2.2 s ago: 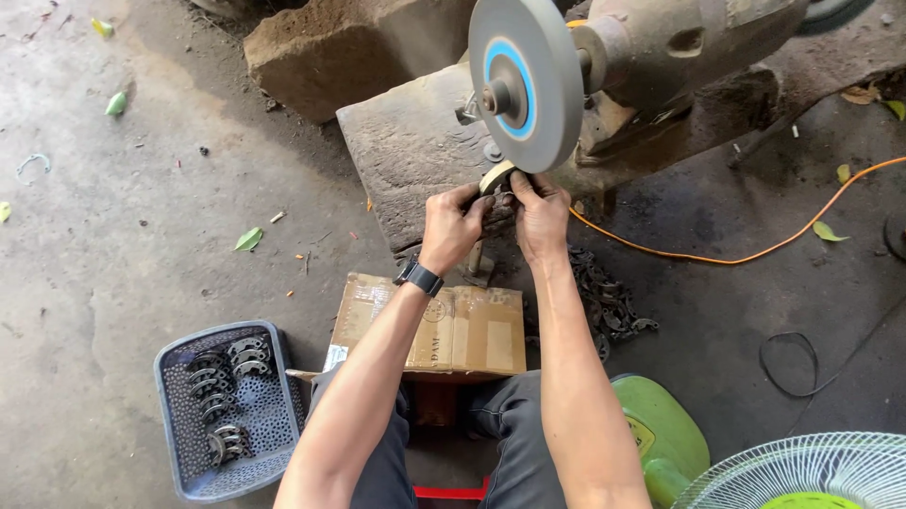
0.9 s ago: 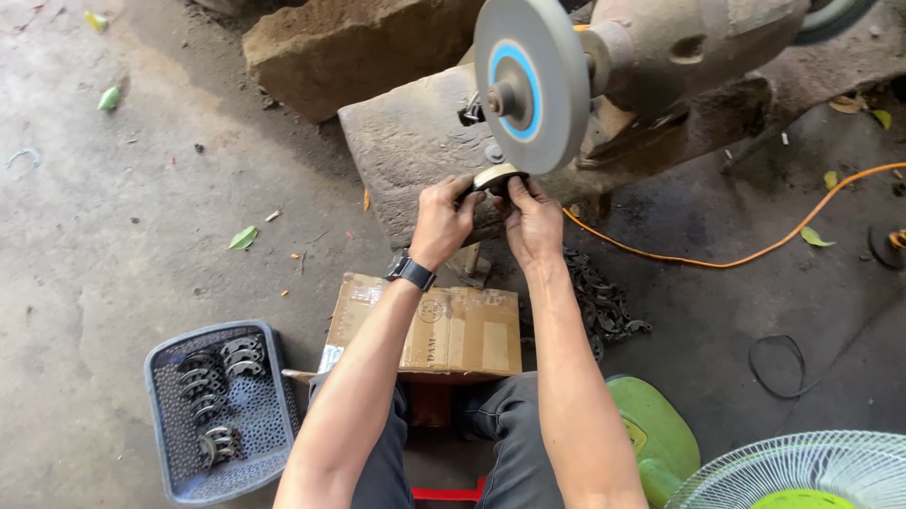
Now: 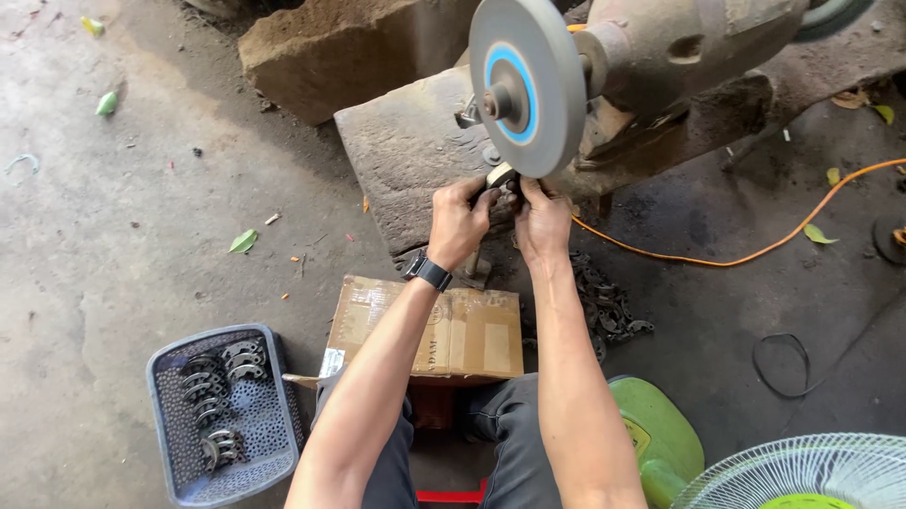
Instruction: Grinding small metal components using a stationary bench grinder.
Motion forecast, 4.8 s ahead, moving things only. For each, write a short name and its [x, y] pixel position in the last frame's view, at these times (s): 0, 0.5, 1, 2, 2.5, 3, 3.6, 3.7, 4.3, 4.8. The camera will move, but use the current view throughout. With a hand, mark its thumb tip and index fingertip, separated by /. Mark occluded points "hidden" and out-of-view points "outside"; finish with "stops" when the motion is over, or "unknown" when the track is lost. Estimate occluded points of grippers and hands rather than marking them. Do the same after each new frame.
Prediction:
curved metal clutch shoe: [501, 177] [480, 178] [484, 171] [510, 186] [507, 179] [492, 171] [508, 172] [508, 169] [477, 170] [452, 195]
left hand: [492, 193]/[492, 177] [462, 199]/[462, 182] [472, 193]/[471, 178] [499, 182]/[498, 182] [494, 184]/[494, 186] [485, 199]/[486, 191] [486, 177]/[491, 158] [486, 175]/[490, 157] [452, 187]/[452, 166] [453, 222]/[449, 200]
right hand: [528, 172]/[526, 159] [497, 180]/[493, 172] [504, 175]/[502, 167] [535, 190]/[528, 186] [532, 180]/[526, 175] [511, 168]/[505, 162] [525, 182]/[518, 171] [527, 179]/[518, 169] [498, 172]/[492, 167] [467, 183]/[457, 186]

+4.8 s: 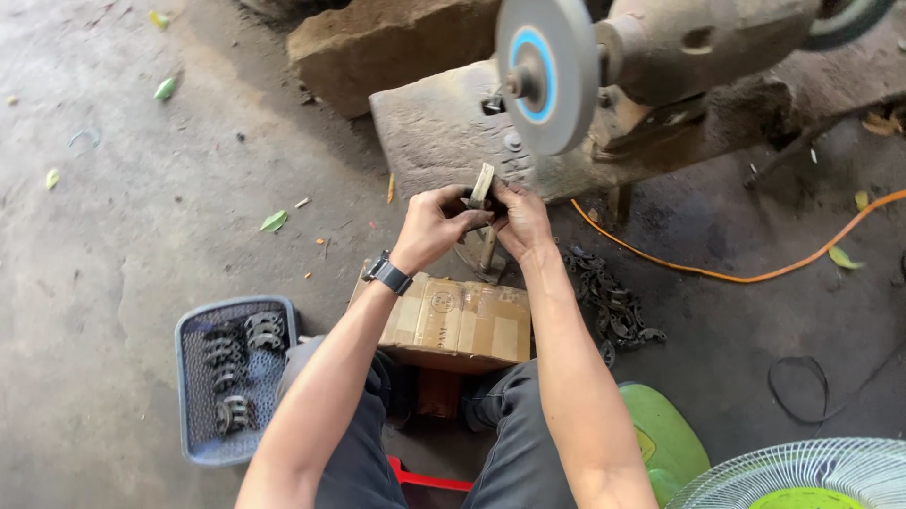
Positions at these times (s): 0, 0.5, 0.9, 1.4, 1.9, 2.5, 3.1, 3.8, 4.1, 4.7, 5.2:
curved metal clutch shoe: [483, 187] [299, 296] [221, 387] [294, 375] [283, 355] hidden hidden hidden hidden hidden [244, 399]
curved metal clutch shoe: hidden hidden hidden hidden hidden hidden hidden hidden [601, 313] [535, 223] [504, 198]
left hand: [482, 211]/[480, 191] [305, 333]/[306, 307] [237, 393]/[229, 393] [305, 373]/[296, 377] [273, 348]/[270, 346] [530, 273]/[532, 255] [590, 293]/[589, 280] [550, 291]/[558, 264] [546, 301]/[552, 269] [513, 248]/[511, 210] [479, 211]/[480, 196]
right hand: [498, 177]/[488, 180] [304, 274]/[303, 273] [126, 364]/[123, 348] [182, 346]/[184, 332] [207, 304]/[210, 292] [555, 233]/[557, 244] [611, 327]/[620, 333] [581, 303]/[598, 305] [576, 313]/[592, 319] [541, 235]/[555, 214] [524, 202]/[517, 195]

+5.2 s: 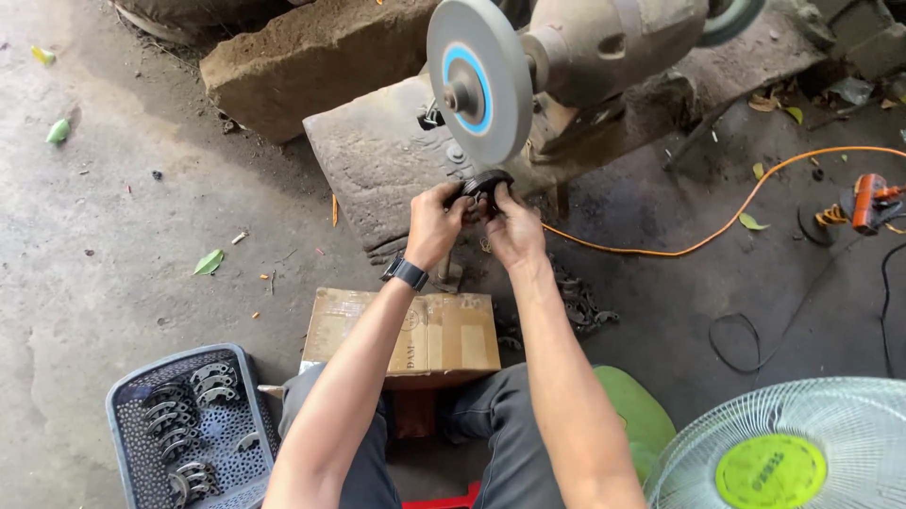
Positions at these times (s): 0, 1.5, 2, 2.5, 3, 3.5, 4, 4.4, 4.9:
curved metal clutch shoe: [484, 182] [470, 173] [471, 175] [476, 175] [475, 187] [470, 177] [463, 172] [475, 176] [470, 171]
left hand: [464, 197]/[462, 184] [456, 180]/[455, 171] [457, 185]/[454, 180] [466, 189]/[462, 185] [460, 203]/[459, 191] [457, 198]/[457, 188] [443, 193]/[441, 180] [463, 197]/[463, 188] [456, 192]/[454, 184]
right hand: [503, 184]/[495, 179] [496, 170]/[488, 163] [494, 170]/[487, 162] [501, 173]/[496, 165] [496, 180]/[490, 173] [491, 173]/[483, 166] [480, 173]/[472, 167] [498, 173]/[493, 165] [489, 171]/[484, 165]

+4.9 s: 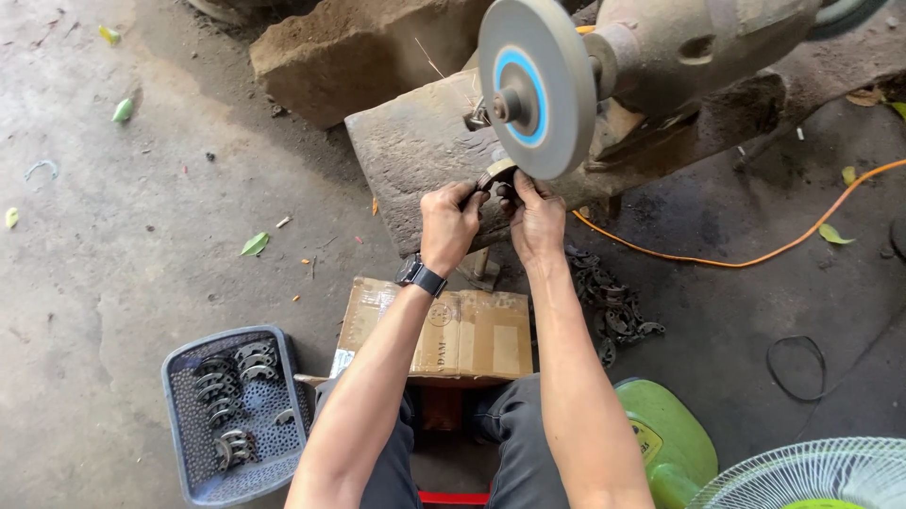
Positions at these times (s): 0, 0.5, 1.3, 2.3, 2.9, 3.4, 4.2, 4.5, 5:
curved metal clutch shoe: [498, 171] [493, 177] [491, 171] [483, 169] [483, 166] [479, 169] [516, 180] [529, 176] [528, 176]
left hand: [482, 193]/[481, 184] [474, 196]/[472, 185] [473, 191]/[469, 178] [465, 190]/[464, 178] [461, 190]/[459, 178] [460, 190]/[460, 178] [492, 188]/[491, 180] [507, 183]/[506, 178] [510, 181]/[509, 171]
right hand: [519, 172]/[515, 164] [515, 177]/[509, 169] [510, 175]/[505, 166] [503, 170]/[498, 159] [503, 169]/[494, 168] [500, 170]/[494, 166] [539, 182]/[528, 175] [556, 174]/[542, 171] [556, 169]/[544, 165]

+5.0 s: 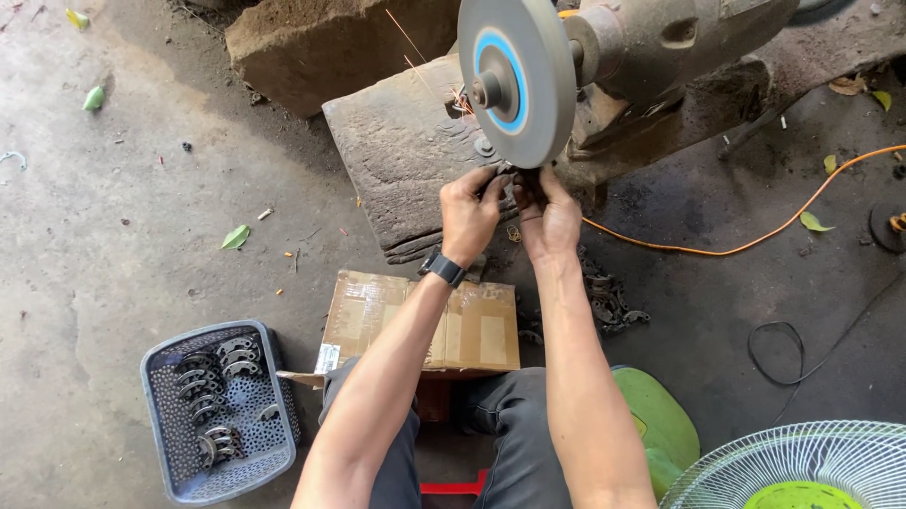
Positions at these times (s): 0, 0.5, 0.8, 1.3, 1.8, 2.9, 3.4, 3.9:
curved metal clutch shoe: [521, 173] [523, 173] [504, 174] [511, 175] [503, 173] [496, 173] [487, 169] [483, 167]
left hand: [503, 177]/[502, 167] [509, 177]/[508, 164] [481, 187]/[484, 170] [498, 187]/[495, 181] [486, 188]/[485, 176] [473, 186]/[472, 170] [462, 183]/[464, 164] [456, 182]/[457, 164]
right hand: [550, 165]/[538, 161] [556, 166]/[541, 162] [531, 178]/[518, 171] [542, 167]/[529, 165] [533, 171]/[529, 161] [521, 175]/[511, 171] [509, 176]/[498, 170] [504, 176]/[495, 170]

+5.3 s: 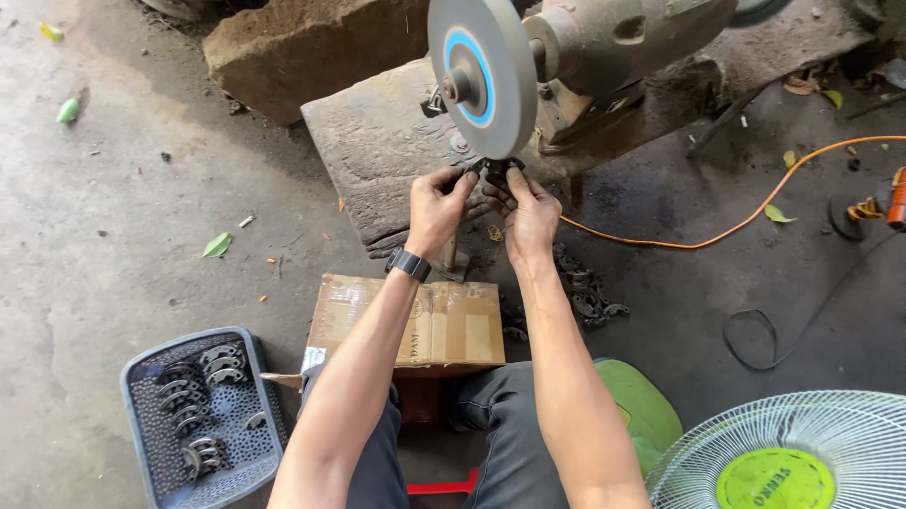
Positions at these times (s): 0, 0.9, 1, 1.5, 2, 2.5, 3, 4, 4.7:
curved metal clutch shoe: [494, 167] [482, 170] [490, 168] [487, 163] [460, 167] [462, 158] [464, 166] [488, 181] [366, 390]
left hand: [472, 175]/[474, 173] [444, 186]/[456, 161] [454, 182]/[466, 160] [451, 183]/[464, 157] [434, 187]/[435, 171] [441, 182]/[442, 166] [436, 183]/[437, 165] [463, 198]/[466, 183] [378, 437]/[367, 408]
right hand: [514, 170]/[504, 169] [504, 177]/[494, 171] [513, 175]/[503, 167] [509, 171]/[501, 162] [484, 171]/[478, 165] [484, 164]/[479, 158] [485, 173]/[478, 167] [507, 180]/[498, 172] [367, 370]/[346, 357]

